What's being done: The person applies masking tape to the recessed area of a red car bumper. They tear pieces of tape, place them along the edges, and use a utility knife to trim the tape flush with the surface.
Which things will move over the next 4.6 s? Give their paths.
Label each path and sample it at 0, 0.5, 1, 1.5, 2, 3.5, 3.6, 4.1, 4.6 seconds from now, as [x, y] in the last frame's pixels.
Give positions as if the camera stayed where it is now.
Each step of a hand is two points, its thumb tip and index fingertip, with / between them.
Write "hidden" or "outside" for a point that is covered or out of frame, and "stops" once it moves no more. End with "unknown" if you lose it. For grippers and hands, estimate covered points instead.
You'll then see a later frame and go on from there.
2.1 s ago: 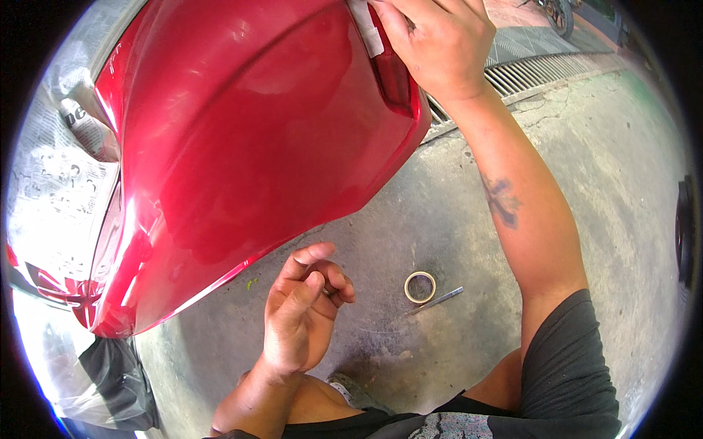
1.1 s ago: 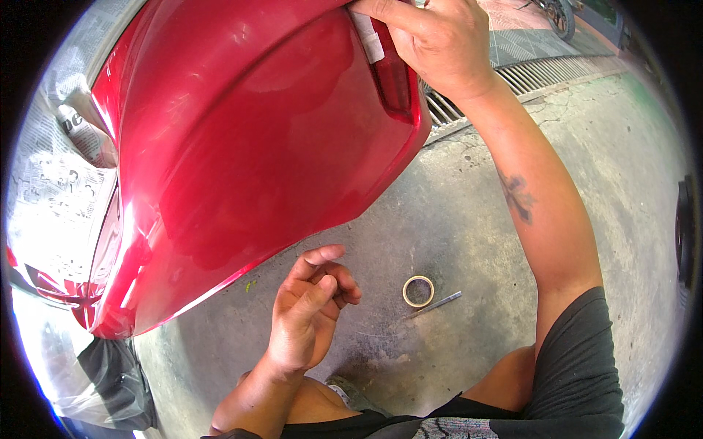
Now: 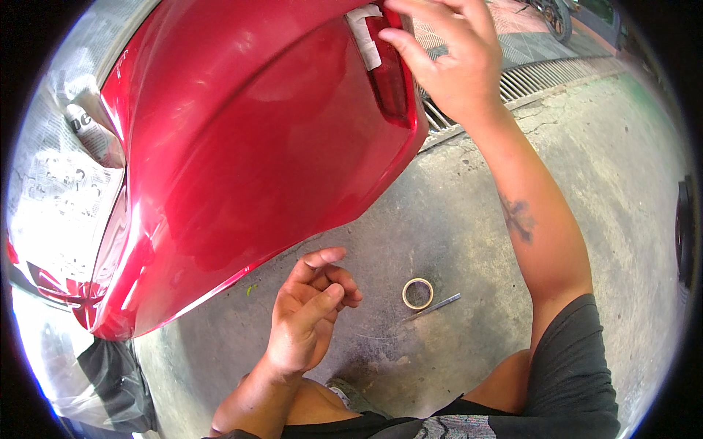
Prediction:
slim metal utility knife: [435, 305] [435, 305] [435, 305] [435, 305] [435, 305] [445, 303] [437, 302] [466, 177] [520, 73]
left hand: [333, 289]/[337, 248] [333, 290]/[337, 250] [332, 291]/[336, 251] [333, 292]/[336, 252] [341, 289]/[344, 250] [340, 249]/[349, 225] [342, 257]/[346, 233] [348, 253]/[348, 232] [350, 259]/[352, 237]
right hand: [389, 30]/[391, 10] [377, 19]/[383, 10] [385, 14]/[380, 11] [385, 11]/[388, 11] [385, 12]/[385, 8] [444, 316]/[441, 307] [437, 313]/[433, 306] [464, 184]/[449, 158] [469, 42]/[429, 18]

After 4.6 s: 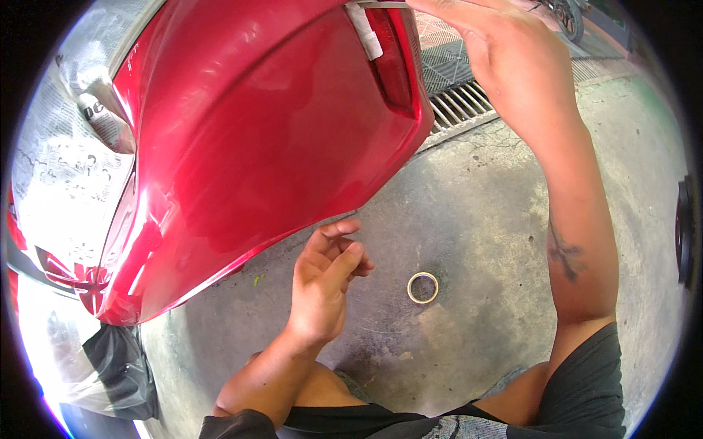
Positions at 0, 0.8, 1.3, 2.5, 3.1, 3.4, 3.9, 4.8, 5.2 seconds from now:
slim metal utility knife: [423, 7] [402, 7] hidden outside outside outside [382, 94] [377, 95] [383, 92]
left hand: [351, 246]/[354, 225] [338, 254]/[338, 231] [341, 258]/[340, 234] unknown
right hand: [468, 32]/[427, 10] [453, 11]/outside [435, 0]/outside [410, 13]/[413, 16] [398, 18]/[407, 23] [397, 15]/[391, 8] [385, 55]/[371, 34] [355, 51]/[351, 29] [362, 53]/[349, 35]

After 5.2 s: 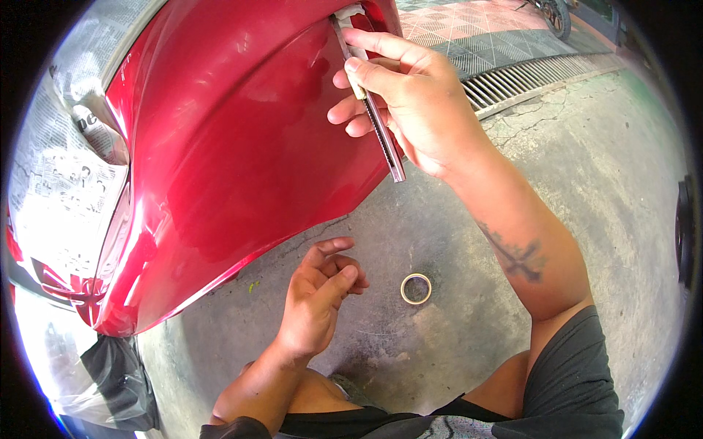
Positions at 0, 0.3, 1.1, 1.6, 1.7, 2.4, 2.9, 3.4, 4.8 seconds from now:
slim metal utility knife: [370, 105] [376, 101] [365, 120] [379, 108] [377, 109] [448, 45] [550, 50] [577, 34] [448, 25]
left hand: [348, 270]/[347, 242] [349, 270]/[349, 242] [351, 273]/[350, 244] [351, 275]/[352, 245] [350, 275]/[351, 245] [343, 241]/[339, 195] [392, 87]/[403, 27] [406, 124]/[412, 61] [388, 247]/[395, 202]
right hand: [350, 62]/[337, 43] [347, 68]/[339, 44] [352, 73]/[346, 42] [347, 52]/[346, 32] [343, 53]/[340, 34] [431, 75]/[405, 45] [486, 71]/[462, 43] [454, 61]/[426, 30] [421, 44]/[400, 25]

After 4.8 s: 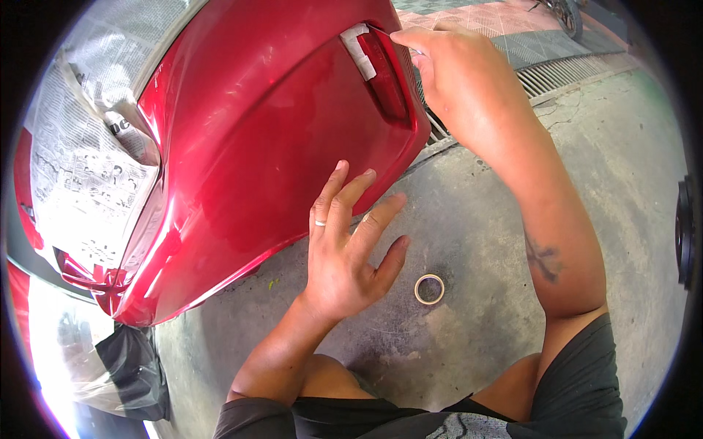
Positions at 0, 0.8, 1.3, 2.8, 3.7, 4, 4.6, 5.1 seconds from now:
roll of masking tape: [429, 290] [429, 290] [429, 290] [440, 154] [451, 168] [455, 167] [441, 184] [443, 179]
slim metal utility knife: [415, 52] [412, 52] [487, 160] [493, 301] stops
left hand: [396, 241]/[401, 199] [399, 233]/[402, 189] [409, 135]/[403, 76] [393, 164]/[387, 155] [433, 205]/[419, 171] [437, 206]/[417, 172] [408, 184]/[405, 174] [413, 183]/[410, 168]
right hand: [422, 53]/[403, 36] [415, 67]/[398, 49] [478, 174]/[470, 158] [441, 180]/[438, 166] [441, 208]/[422, 166] [444, 206]/[423, 164] [426, 223]/[421, 203] [429, 217]/[430, 200]

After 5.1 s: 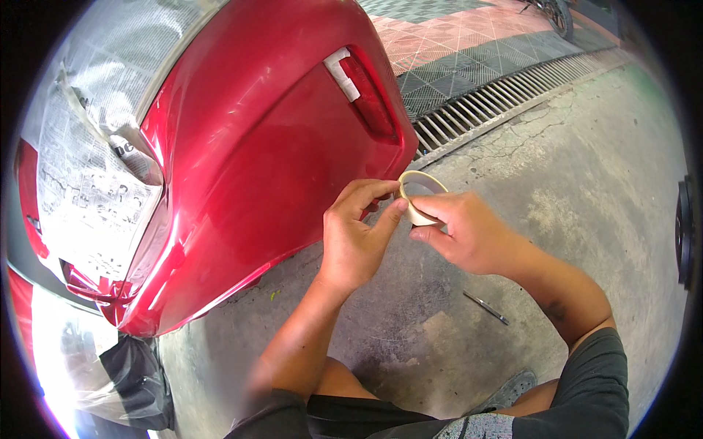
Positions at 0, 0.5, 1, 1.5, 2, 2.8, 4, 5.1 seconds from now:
roll of masking tape: [423, 198] [422, 202] [412, 208] [407, 212] [435, 197] [416, 169] [379, 258] [375, 243]
small torn piece of masking tape: hidden hidden hidden hidden [397, 206] [329, 148] [409, 164] [390, 205]
left hand: [398, 201]/[396, 187] [405, 219]/[396, 199] [381, 203]/[377, 196] [388, 215]/[373, 217] [382, 203]/[378, 211] [362, 202]/[326, 159] [384, 214]/[378, 195] [379, 201]/[380, 200]
right hand: [414, 233]/[416, 216] [410, 234]/[409, 221] [399, 241]/[408, 231] [398, 223]/[399, 194] [400, 188]/[396, 160] [424, 141]/[428, 102] [412, 170]/[411, 167] [397, 202]/[392, 197]

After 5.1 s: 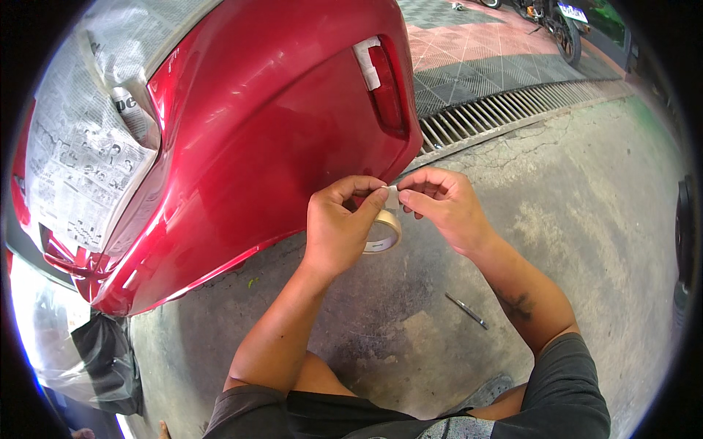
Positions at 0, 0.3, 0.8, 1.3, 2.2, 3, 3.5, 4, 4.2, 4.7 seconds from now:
roll of masking tape: [380, 232] [379, 231] [345, 313] [335, 316] [331, 318] [332, 318] [336, 314] [339, 307] stops
small torn piece of masking tape: [392, 198] [390, 192] [409, 73] [403, 46] [394, 41] [387, 40] stops
left hand: [382, 192]/[382, 192] [381, 192]/[379, 188] [353, 296]/[352, 280] [350, 307]/[353, 287] [347, 310]/[349, 287] [349, 312]/[352, 285] [351, 308]/[354, 282] [354, 301]/[356, 273] stops
right hand: [400, 195]/[395, 189] [397, 198]/[395, 195] [415, 78]/[417, 74] [403, 54]/[410, 53] [398, 49]/[405, 50] [398, 51]/[393, 47] [397, 56]/[388, 48] [393, 58]/[402, 54] [394, 58]/[402, 57] [388, 56]/[393, 54]

